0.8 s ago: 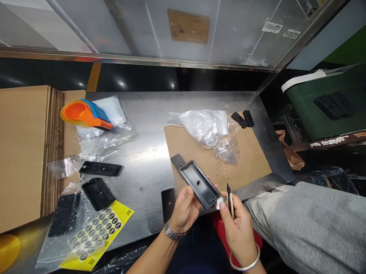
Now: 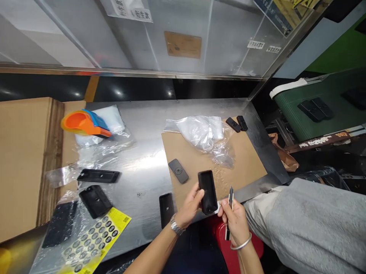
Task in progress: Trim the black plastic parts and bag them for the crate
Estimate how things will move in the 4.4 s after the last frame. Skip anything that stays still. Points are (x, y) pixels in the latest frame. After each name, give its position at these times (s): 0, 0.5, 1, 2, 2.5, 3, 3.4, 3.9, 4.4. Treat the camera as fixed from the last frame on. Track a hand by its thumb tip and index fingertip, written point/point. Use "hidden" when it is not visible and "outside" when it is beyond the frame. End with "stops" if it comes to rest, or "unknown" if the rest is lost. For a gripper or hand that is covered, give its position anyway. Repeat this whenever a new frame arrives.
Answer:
black plastic housing: (208, 192) (189, 187) (185, 182) stops
black plastic housing: (178, 170) (178, 170) (175, 169) (185, 183) (184, 186) (185, 184) (180, 180) (176, 180) (172, 181)
utility knife: (230, 209) (223, 207) (219, 208) (208, 210) (205, 212) (206, 211) (208, 208) (205, 211) (203, 213)
left hand: (203, 191)/(208, 182) (199, 188)/(196, 181) (187, 172)/(172, 169) (184, 175)/(198, 176) (186, 176)/(199, 178) (186, 175)/(199, 180) (180, 175)/(195, 175) (176, 175)/(194, 176) (173, 176)/(191, 175)
right hand: (223, 200)/(221, 206) (216, 202)/(217, 209) (212, 203)/(213, 211) (211, 213)/(217, 222) (208, 213)/(216, 223) (208, 211)/(216, 220) (210, 214)/(210, 207) (207, 219)/(207, 202) (205, 220)/(205, 203)

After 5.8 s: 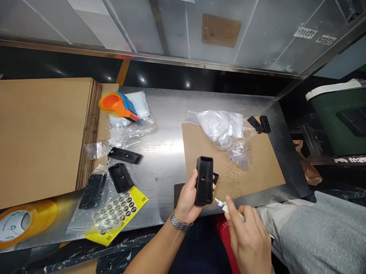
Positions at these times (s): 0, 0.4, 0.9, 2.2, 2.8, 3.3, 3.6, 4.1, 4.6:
black plastic housing: (204, 181) (199, 182) (195, 182) hidden hidden (207, 163) (205, 164) (205, 169) (207, 171)
utility knife: (226, 209) (223, 214) (215, 214) (212, 212) (215, 209) (215, 208) (222, 208) (215, 213) (215, 214)
left hand: (199, 170)/(213, 175) (194, 171)/(212, 172) (184, 177)/(209, 173) (175, 180)/(197, 169) (178, 181)/(202, 171) (182, 182)/(201, 170) (176, 183)/(196, 169) (174, 188)/(194, 170) (175, 190)/(195, 171)
right hand: (228, 216)/(227, 197) (228, 215)/(222, 222) (219, 217)/(219, 224) (215, 213)/(215, 224) (218, 211)/(219, 221) (218, 211)/(219, 223) (225, 215)/(219, 208) (224, 225)/(220, 205) (224, 224)/(219, 205)

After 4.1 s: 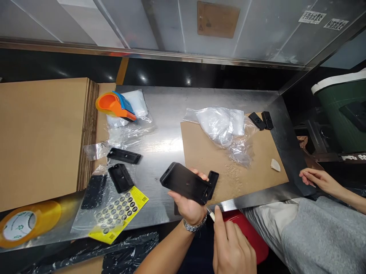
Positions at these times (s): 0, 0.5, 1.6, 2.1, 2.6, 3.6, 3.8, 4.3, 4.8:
black plastic housing: (185, 183) (188, 186) (192, 187) (198, 178) (188, 175) stops
black plastic housing: (177, 206) (177, 206) (177, 206) (177, 206) (177, 206) (200, 196) stops
utility knife: (213, 217) (213, 217) (246, 208) (248, 203) (241, 204) (225, 211) (232, 213) (226, 222) (223, 225)
left hand: (167, 193)/(190, 173) (169, 195)/(191, 173) (189, 172)/(205, 171) (198, 167)/(202, 170) (193, 179)/(186, 170) (191, 183)/(203, 176) (184, 182)/(205, 175) (187, 177)/(209, 177) (191, 176)/(210, 180)
right hand: (222, 230)/(219, 208) (223, 229)/(217, 208) (247, 196)/(240, 188) (249, 190)/(245, 188) (241, 194)/(239, 191) (220, 202)/(215, 198) (233, 203)/(223, 199) (228, 227)/(234, 234) (224, 228)/(232, 235)

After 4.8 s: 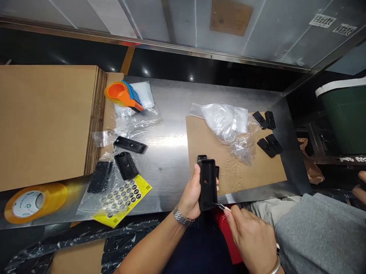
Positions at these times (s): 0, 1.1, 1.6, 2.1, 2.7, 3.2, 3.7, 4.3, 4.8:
black plastic housing: (208, 184) (203, 180) (202, 181) (202, 181) (204, 180) (200, 178) (198, 179) (192, 180) (190, 179)
utility knife: (227, 210) (224, 211) (224, 211) (223, 210) (226, 205) (220, 211) (217, 211) (214, 211) (214, 210)
left hand: (199, 165)/(216, 170) (190, 164)/(211, 167) (190, 165)/(210, 166) (189, 165)/(208, 166) (195, 162)/(213, 169) (185, 165)/(205, 159) (179, 169)/(201, 160) (171, 177)/(194, 162) (169, 173)/(192, 160)
right hand: (229, 212)/(235, 220) (227, 219)/(227, 202) (226, 218)/(226, 202) (227, 217)/(226, 202) (231, 209)/(226, 194) (225, 214)/(223, 220) (222, 213)/(223, 224) (218, 213)/(220, 223) (217, 212)/(219, 220)

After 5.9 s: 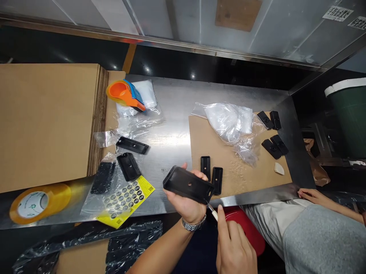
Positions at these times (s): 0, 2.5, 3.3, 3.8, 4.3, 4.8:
black plastic housing: (217, 180) (217, 180) (217, 180) (217, 179) (219, 189) (214, 203)
utility knife: (215, 215) (282, 185) (282, 170) (272, 169) hidden hidden
right hand: (226, 232)/(220, 207) (279, 185)/(281, 182) (290, 171)/(280, 168) (215, 186)/(222, 177) (219, 204)/(221, 187) (229, 209)/(228, 197)

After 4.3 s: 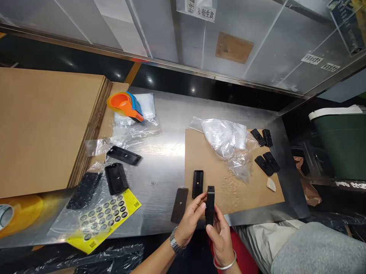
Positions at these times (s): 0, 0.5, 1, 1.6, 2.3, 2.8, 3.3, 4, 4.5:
black plastic housing: (210, 207) (199, 219) hidden hidden hidden hidden hidden hidden hidden
left hand: (206, 202)/(209, 192) (199, 196)/(212, 191) (200, 246)/(222, 271) outside outside (192, 267)/outside outside/(201, 247) outside outside
right hand: (210, 226)/(213, 205) (219, 231)/(218, 217) (224, 254)/(214, 246) outside outside (233, 265)/(228, 255) outside/(211, 259) outside/(234, 268) outside/(228, 248)

